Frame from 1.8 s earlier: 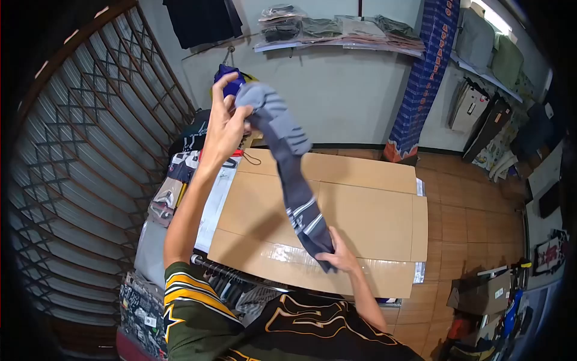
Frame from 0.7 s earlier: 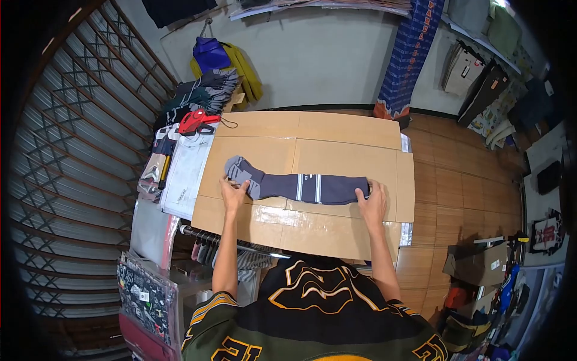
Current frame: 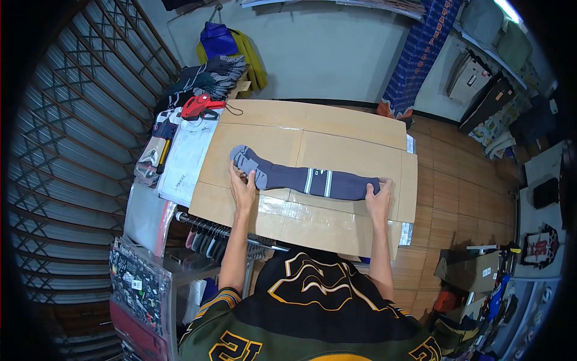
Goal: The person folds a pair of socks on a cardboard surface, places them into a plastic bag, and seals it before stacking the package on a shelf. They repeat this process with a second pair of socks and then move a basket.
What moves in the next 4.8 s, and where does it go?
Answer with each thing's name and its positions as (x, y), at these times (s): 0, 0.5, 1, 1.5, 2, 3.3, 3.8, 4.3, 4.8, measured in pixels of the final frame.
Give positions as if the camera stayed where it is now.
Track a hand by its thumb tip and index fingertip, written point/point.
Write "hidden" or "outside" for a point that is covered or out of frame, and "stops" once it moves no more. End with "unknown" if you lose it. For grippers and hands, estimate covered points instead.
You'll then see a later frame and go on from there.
gray striped pair of socks: (304, 180) (302, 179) (303, 178) (305, 180) (307, 180) (302, 178) (296, 179) (283, 177) (280, 177)
left hand: (253, 172)/(232, 160) (249, 165)/(228, 158) (248, 164)/(226, 156) (280, 178)/(267, 160) (294, 185)/(285, 164) (328, 197)/(334, 173) (322, 195)/(328, 172) (254, 172)/(237, 159) (258, 166)/(233, 159)
right hand: (371, 184)/(381, 179) (369, 180)/(377, 182) (376, 178)/(380, 181) (375, 183)/(383, 184) (344, 189)/(361, 174) (362, 182)/(379, 179) (329, 172)/(347, 162) (316, 179)/(330, 163) (293, 192)/(299, 165)

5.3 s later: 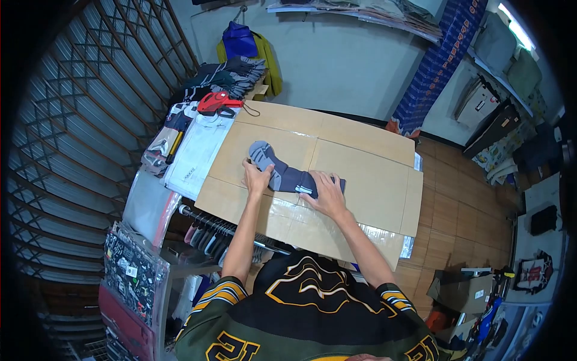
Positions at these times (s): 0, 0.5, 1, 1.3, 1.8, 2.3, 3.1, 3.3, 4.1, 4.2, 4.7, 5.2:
gray striped pair of socks: (292, 180) (298, 181) (315, 186) (316, 186) (311, 185) stops
clear plastic bag with white header: hidden hidden hidden hidden hidden hidden hidden hidden (191, 287) (191, 291) (225, 322) (229, 317)
left hand: (271, 165)/(247, 157) (281, 169)/(277, 163) (306, 200)/(310, 174) (311, 202)/(324, 171) (315, 207)/(319, 176) (315, 211)/(315, 186) (213, 307)/(201, 300) (197, 307)/(190, 305) (186, 290)/(188, 291) (188, 294)/(191, 295) (223, 328)/(225, 326) (190, 318)/(191, 315)
right hand: (302, 195)/(312, 171) (318, 201)/(328, 178) (317, 203)/(335, 172) (317, 203)/(334, 173) (318, 201)/(327, 175) (318, 200)/(324, 178) (241, 288)/(237, 271) (234, 307)/(227, 293) (245, 316)/(242, 304) (239, 317)/(237, 304) (216, 317)/(217, 306) (258, 316)/(253, 308)

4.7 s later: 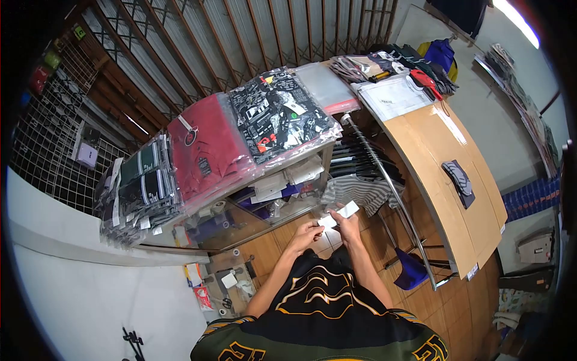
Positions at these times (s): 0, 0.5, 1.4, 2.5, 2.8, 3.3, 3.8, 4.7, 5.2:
gray striped pair of socks: (459, 183) (459, 183) (459, 183) (459, 183) (459, 183) (459, 182) (460, 196) (447, 196) (450, 196)
clear plastic bag with white header: (330, 223) (349, 220) (437, 190) (471, 174) (473, 165) (464, 137) (459, 146) (467, 155) (466, 153)
left hand: (322, 226)/(322, 227) (304, 193)/(304, 191) (407, 169)/(405, 168) (452, 141)/(451, 145) (449, 135)/(447, 137) (450, 150)/(449, 145) (442, 169)/(447, 168) (450, 162)/(450, 159) (451, 165)/(450, 162)
right hand: (332, 211)/(334, 204) (377, 236)/(376, 227) (460, 205)/(457, 203) (493, 205)/(488, 212) (494, 196)/(489, 194) (458, 184)/(474, 169) (460, 195)/(474, 191) (451, 197)/(466, 187) (453, 196)/(463, 186)

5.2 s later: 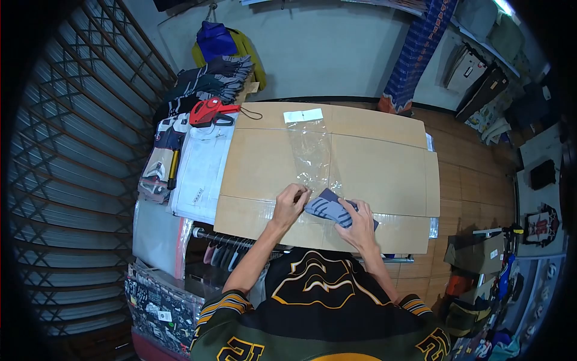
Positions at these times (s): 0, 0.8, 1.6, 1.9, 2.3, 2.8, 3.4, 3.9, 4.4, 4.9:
gray striped pair of socks: (339, 211) (339, 204) (328, 197) (318, 186) (311, 178) (307, 169) (305, 166) (298, 152) stops
clear plastic bag with white header: (311, 153) (307, 153) (300, 153) (297, 153) stops
left hand: (307, 192)/(303, 190) (307, 193)/(306, 192) (305, 195)/(291, 176) (305, 194)/(290, 174) (304, 196)/(289, 176) (304, 197)/(291, 176) (304, 198)/(291, 175) (303, 198)/(292, 175) (303, 198)/(291, 175) (297, 192)/(283, 174)
right hand: (340, 225)/(341, 200) (332, 217)/(344, 192) (331, 226)/(336, 207) (324, 213)/(326, 194) (317, 208)/(319, 186) (313, 206)/(314, 187) (321, 210)/(316, 188) (308, 196)/(307, 172) (312, 203)/(310, 181) (339, 174)/(346, 175)

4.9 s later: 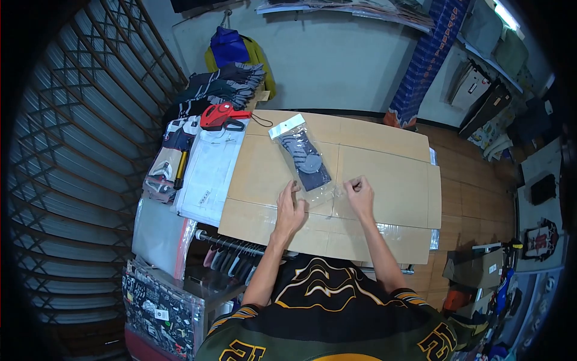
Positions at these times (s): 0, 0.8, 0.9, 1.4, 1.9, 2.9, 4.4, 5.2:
gray striped pair of socks: (307, 162) (312, 162) (313, 162) (315, 164) (313, 165) (353, 211) (367, 222) (364, 222)
clear plastic bag with white header: (304, 159) (311, 160) (311, 160) (312, 156) (311, 160) (354, 206) (372, 227) (369, 228)
left hand: (304, 199)/(292, 181) (300, 195)/(304, 192) (301, 196)/(304, 193) (305, 192)/(302, 193) (302, 192)/(300, 195) (347, 235)/(346, 226) (321, 209)/(316, 208) (325, 211)/(321, 206)
right hand: (345, 183)/(352, 185) (341, 185)/(336, 182) (341, 187)/(337, 184) (338, 185)/(339, 187) (336, 182)/(340, 189) (366, 228)/(369, 213) (346, 222)/(343, 204) (346, 223)/(343, 206)

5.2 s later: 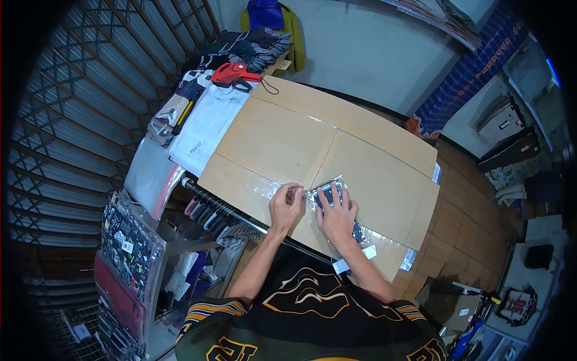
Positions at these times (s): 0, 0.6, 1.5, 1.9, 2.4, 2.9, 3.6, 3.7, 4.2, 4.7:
gray striped pair of socks: (336, 215) (328, 225) (175, 360) outside outside outside stops
clear plastic bag with white header: (338, 222) (332, 231) (181, 353) outside outside outside stops
left hand: (299, 190)/(297, 185) (308, 198)/(304, 199) (183, 350)/(183, 345) outside outside outside outside outside (102, 352)/(98, 347) unknown
right hand: (319, 209)/(321, 191) (310, 222)/(318, 195) (193, 323)/(186, 302) (167, 351)/(167, 348) (128, 360)/(122, 353) outside outside/(115, 360) outside/(113, 359) outside/(111, 355) outside/(110, 350)

